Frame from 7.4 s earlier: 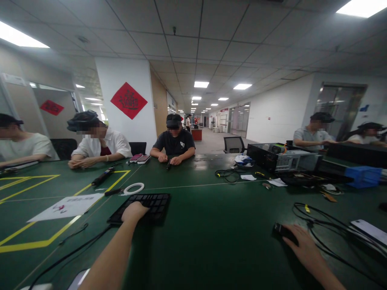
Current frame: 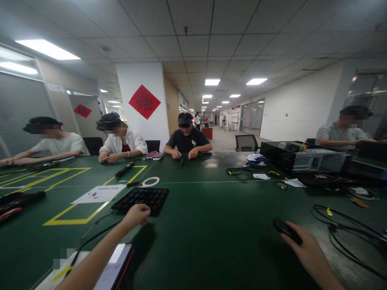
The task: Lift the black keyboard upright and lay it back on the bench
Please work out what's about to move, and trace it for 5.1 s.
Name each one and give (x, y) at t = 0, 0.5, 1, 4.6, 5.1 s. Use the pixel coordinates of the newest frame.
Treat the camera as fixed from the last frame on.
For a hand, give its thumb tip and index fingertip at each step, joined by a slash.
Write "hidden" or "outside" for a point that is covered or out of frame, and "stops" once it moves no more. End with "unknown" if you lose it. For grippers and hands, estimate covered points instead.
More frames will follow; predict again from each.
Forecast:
black keyboard: (143, 199) (146, 200) (149, 196) (230, 242) (229, 243)
small black mouse-like device: (287, 231) (231, 229) (227, 230) hidden hidden
left hand: (147, 213)/(146, 211) (142, 198)/(136, 201) (157, 194)/(152, 201) (204, 246)/(215, 248) (213, 249)/(212, 230)
right hand: (285, 233)/(286, 224) (230, 233)/(230, 220) (226, 237)/(226, 222) (226, 231)/(221, 231) unknown

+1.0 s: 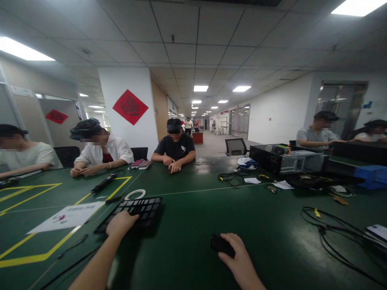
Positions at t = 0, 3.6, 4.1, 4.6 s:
black keyboard: (133, 214) (226, 263) (226, 264) (221, 256)
left hand: (144, 211)/(137, 220) (198, 271)/(210, 272) (208, 274)/(206, 250) (208, 274)/(205, 247)
right hand: (222, 255)/(222, 236) (222, 249)/(216, 249) unknown

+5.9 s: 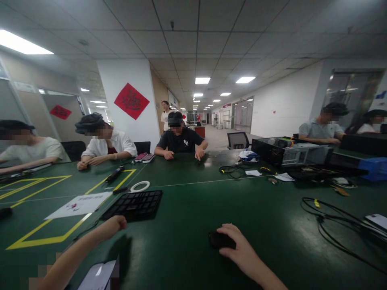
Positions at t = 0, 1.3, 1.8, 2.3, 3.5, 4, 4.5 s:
black keyboard: (135, 205) (135, 205) (137, 204) (140, 204) (220, 240) stops
small black mouse-like device: (222, 241) (298, 237) (297, 237) (294, 235) hidden hidden hidden
left hand: (122, 230)/(123, 230) (114, 227)/(117, 226) (139, 201)/(134, 205) (148, 202)/(143, 206) (181, 227)/(177, 221) (197, 225)/(199, 227) (200, 243)/(203, 246)
right hand: (224, 253)/(218, 232) (296, 239)/(297, 228) (295, 239)/(295, 229) (294, 239)/(292, 228) (225, 241)/(218, 228) unknown

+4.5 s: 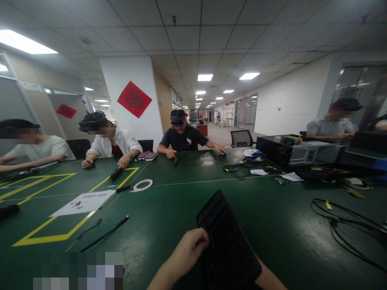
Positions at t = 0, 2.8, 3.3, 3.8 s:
black keyboard: (227, 242) (225, 240) (225, 238) (160, 196)
left hand: (204, 245)/(207, 248) (203, 233)/(203, 231) (213, 248)/(207, 237) (162, 197)/(154, 204)

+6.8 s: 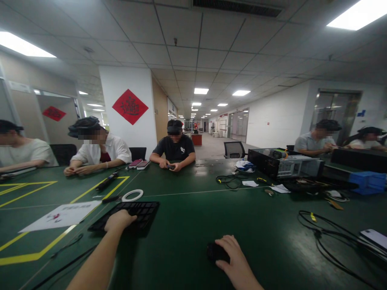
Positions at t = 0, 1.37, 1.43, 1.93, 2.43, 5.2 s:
black keyboard: (129, 217) (215, 255) stops
left hand: (135, 215)/(130, 218) (187, 252)/(184, 238) (181, 249)/(178, 238) (192, 244)/(193, 249) (197, 266)/(198, 262) (206, 272)/(202, 253)
right hand: (221, 264)/(216, 242) (216, 250)/(211, 250) (215, 247)/(210, 249) (227, 281)/(217, 248) outside/(219, 250) (212, 258)/(205, 250)

